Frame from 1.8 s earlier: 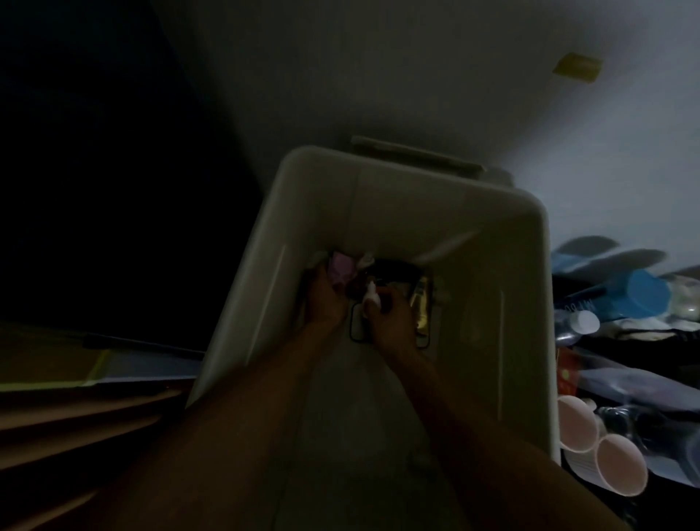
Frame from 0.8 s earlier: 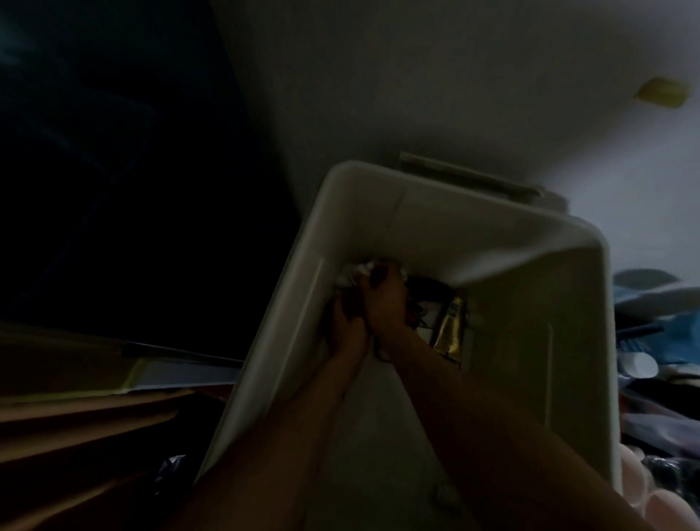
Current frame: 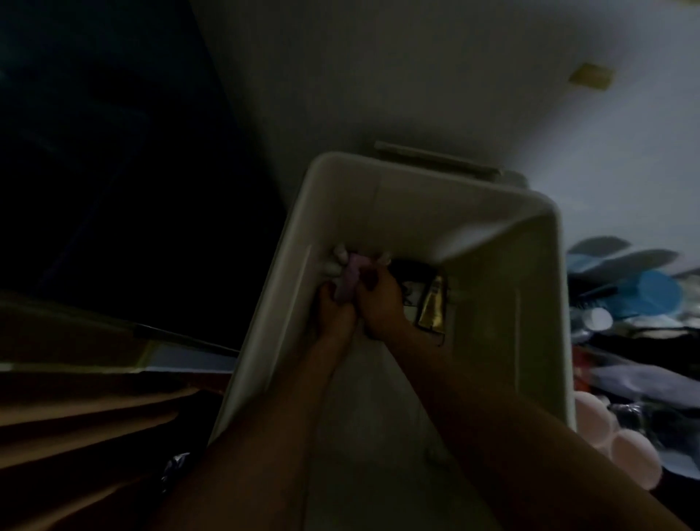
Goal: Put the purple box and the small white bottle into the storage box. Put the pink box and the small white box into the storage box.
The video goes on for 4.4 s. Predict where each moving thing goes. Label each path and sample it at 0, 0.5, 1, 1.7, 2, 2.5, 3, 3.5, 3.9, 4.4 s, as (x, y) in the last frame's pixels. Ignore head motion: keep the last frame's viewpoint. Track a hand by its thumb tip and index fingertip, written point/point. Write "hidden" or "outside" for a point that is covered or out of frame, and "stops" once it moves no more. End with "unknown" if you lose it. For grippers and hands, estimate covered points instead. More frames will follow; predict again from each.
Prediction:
pink box: hidden hidden (529, 441) (529, 441) (531, 440) (533, 440) (515, 421) (529, 427) (523, 436) (490, 431)
left hand: (351, 294)/(345, 286) (368, 310)/(371, 296) (469, 349)/(469, 299) outside (664, 458)/(681, 421) (562, 494)/(569, 463) (551, 493)/(556, 462) (555, 471)/(545, 446) (567, 449)/(536, 428) (544, 447)/(506, 427)
right hand: (356, 275)/(357, 273) (393, 326)/(388, 306) (525, 356)/(530, 310) outside outside (588, 476)/(577, 479) (542, 483)/(522, 470) (583, 489)/(572, 491) (602, 503)/(577, 485) (565, 464)/(540, 450)

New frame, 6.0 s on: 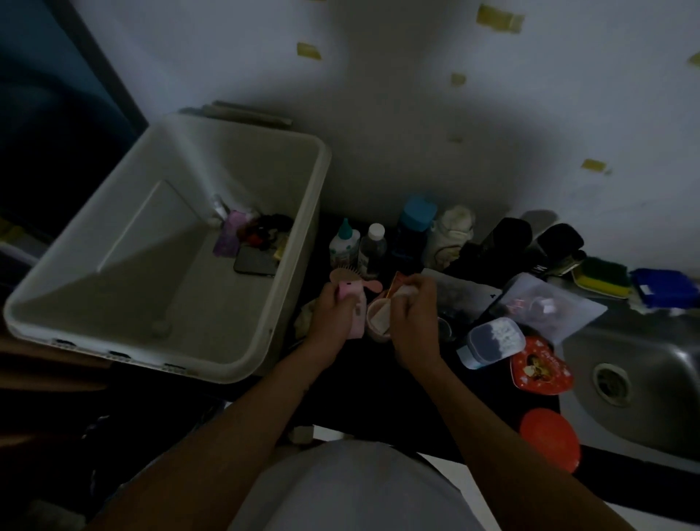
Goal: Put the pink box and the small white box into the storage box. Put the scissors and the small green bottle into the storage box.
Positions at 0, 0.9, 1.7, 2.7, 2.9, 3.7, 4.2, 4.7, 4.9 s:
pink box: (352, 307) (229, 229) (236, 225) (240, 233) (238, 233) (228, 222) stops
small white box: (404, 292) (251, 207) (244, 235) (240, 224) stops
left hand: (352, 294)/(351, 287) (201, 203)/(203, 196) (214, 225)/(212, 219) (223, 232)/(223, 232) (221, 233)/(222, 227) (208, 230)/(214, 223) (207, 223)/(220, 211) (270, 208)/(278, 186) (311, 228)/(320, 204)
right hand: (400, 296)/(403, 284) (252, 182)/(259, 167) (242, 241)/(254, 239) (232, 235)/(240, 234) (221, 233)/(229, 233) (227, 237)/(231, 229) (221, 218)/(230, 205) (301, 211)/(307, 192) (356, 239)/(355, 221)

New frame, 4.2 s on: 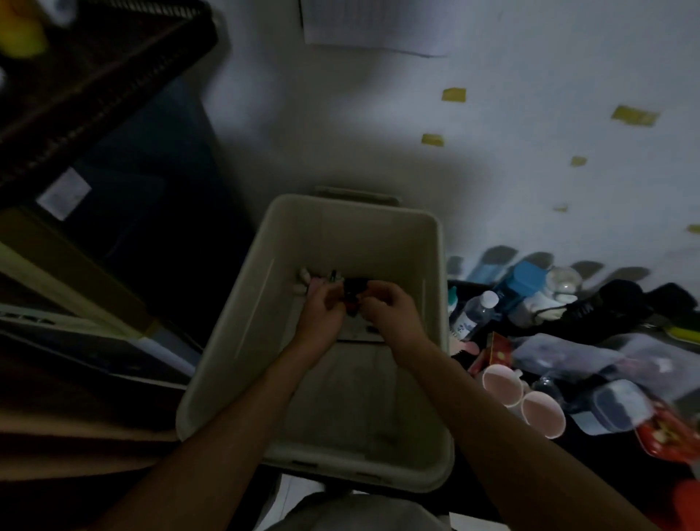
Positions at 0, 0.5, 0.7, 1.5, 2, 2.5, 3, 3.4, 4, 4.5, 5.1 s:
small white bottle with green label: hidden (460, 379) (460, 379) (460, 379) (460, 379) (460, 379) (460, 379) (475, 400) (491, 412) (454, 419) (446, 427)
left hand: (344, 305)/(351, 291) (440, 298)/(445, 275) (487, 317)/(495, 294) (472, 404)/(472, 388) (460, 402)/(455, 389) (459, 407)/(463, 392) (460, 407)/(457, 395) (463, 414)/(465, 398) (478, 416)/(468, 404) (459, 417)/(451, 408) (452, 426)/(439, 412)
right hand: (365, 302)/(368, 287) (474, 301)/(474, 280) (525, 324)/(522, 306) (488, 410)/(473, 404) (463, 411)/(452, 391) (464, 418)/(453, 405) (477, 434)/(465, 427) (485, 436)/(474, 425) (509, 452)/(496, 431) (504, 453)/(489, 433) (484, 471)/(468, 438)

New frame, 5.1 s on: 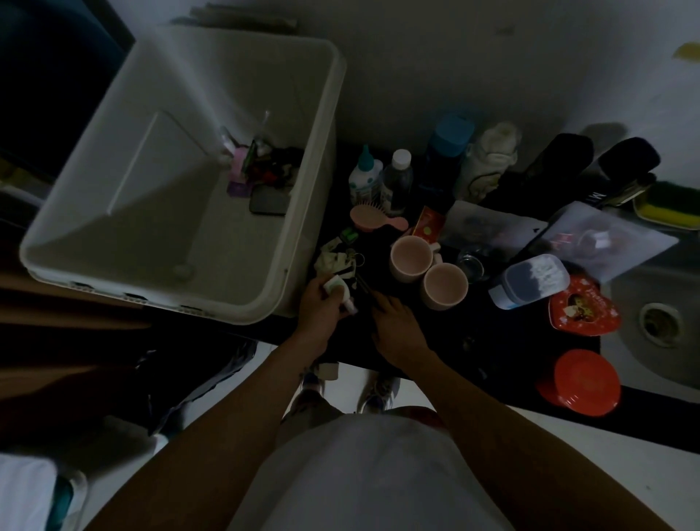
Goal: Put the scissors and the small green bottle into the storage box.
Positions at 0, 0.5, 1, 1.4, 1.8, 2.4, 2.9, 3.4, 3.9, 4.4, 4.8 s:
black-handled scissors: (366, 292) (378, 304) (376, 281) (369, 281) (347, 277) (343, 274) (349, 271) (388, 229) (274, 138) (191, 161) (212, 170)
small white bottle with green label: (339, 291) (353, 295) (348, 289) (349, 290) hidden hidden hidden hidden (232, 137) (152, 163) hidden
small green bottle: (349, 235) (349, 235) (349, 235) (349, 235) (349, 236) hidden hidden (392, 178) (343, 110) (250, 144) hidden
left hand: (342, 290)/(337, 278) (352, 293)/(346, 281) (349, 280)/(356, 273) (352, 264)/(357, 268) (333, 260)/(338, 261) (331, 262)/(336, 266) (338, 256)/(343, 256) (364, 191)/(371, 199) (261, 100)/(268, 124) (184, 129)/(196, 147) unknown
right hand: (376, 333)/(370, 306) (386, 329)/(389, 315) (384, 297)/(377, 289) (382, 282)/(369, 276) (355, 245)/(352, 247) (348, 237)/(344, 234) (343, 239)/(343, 230) (390, 174)/(385, 162) (330, 89)/(319, 92) (217, 128)/(223, 133) (244, 166)/(245, 178)

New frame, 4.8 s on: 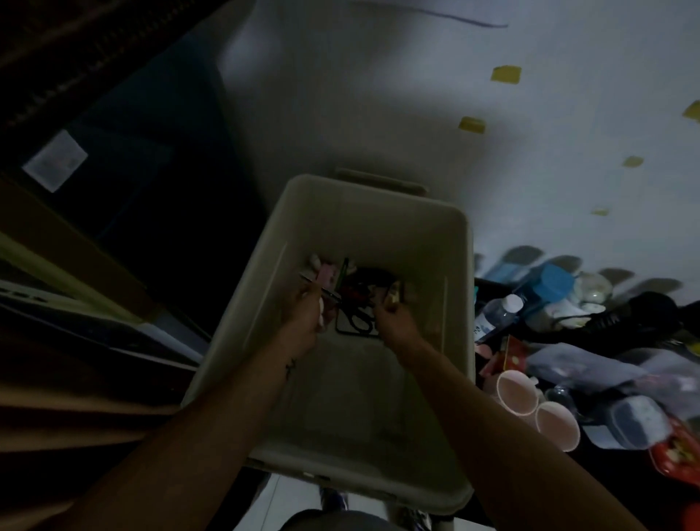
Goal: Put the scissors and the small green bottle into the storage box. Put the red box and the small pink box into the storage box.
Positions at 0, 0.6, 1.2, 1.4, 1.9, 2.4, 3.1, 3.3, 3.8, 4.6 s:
black-handled scissors: (353, 312) (340, 308) (338, 312) (345, 313) stops
small white bottle with green label: hidden hidden (309, 301) (316, 293) (307, 281) stops
right hand: (375, 305)/(371, 314) (368, 304)/(370, 306) (363, 303)/(367, 305) (360, 302)/(363, 303) (358, 306)/(353, 306) (357, 291)/(354, 295) (360, 295)/(357, 299) (360, 294)/(354, 298) (364, 292)/(372, 284) (379, 308)/(382, 294)

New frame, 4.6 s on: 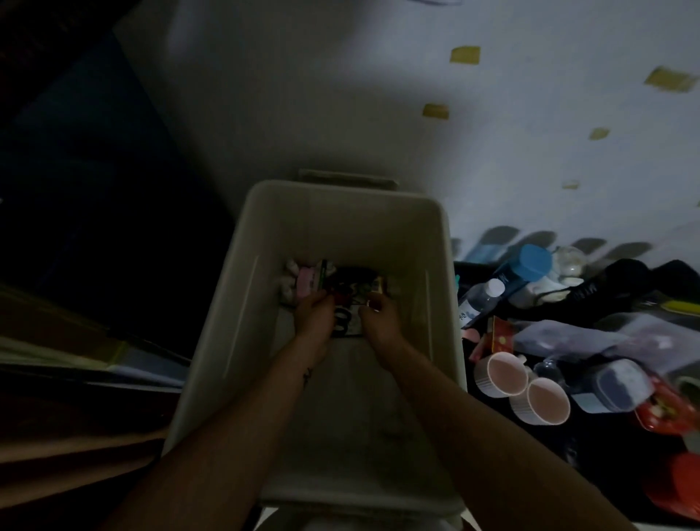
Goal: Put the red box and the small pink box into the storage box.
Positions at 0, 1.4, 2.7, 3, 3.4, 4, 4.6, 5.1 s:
red box: (500, 336) (500, 336) hidden (487, 330) (506, 330) (489, 337) (468, 351) (465, 349)
left hand: (337, 298)/(338, 290) (563, 363)/(556, 346) (508, 348)/(511, 341) (513, 343)/(510, 336) (513, 342)/(510, 335) (497, 346)/(476, 338) (475, 361)/(460, 355) (471, 362)/(460, 354)
right hand: (363, 311)/(364, 295) (595, 378)/(592, 362) (485, 341)/(486, 311) (498, 332)/(493, 316) (520, 330)/(516, 321) (528, 331)/(512, 319) (491, 351)/(488, 352) (485, 350)/(480, 341)

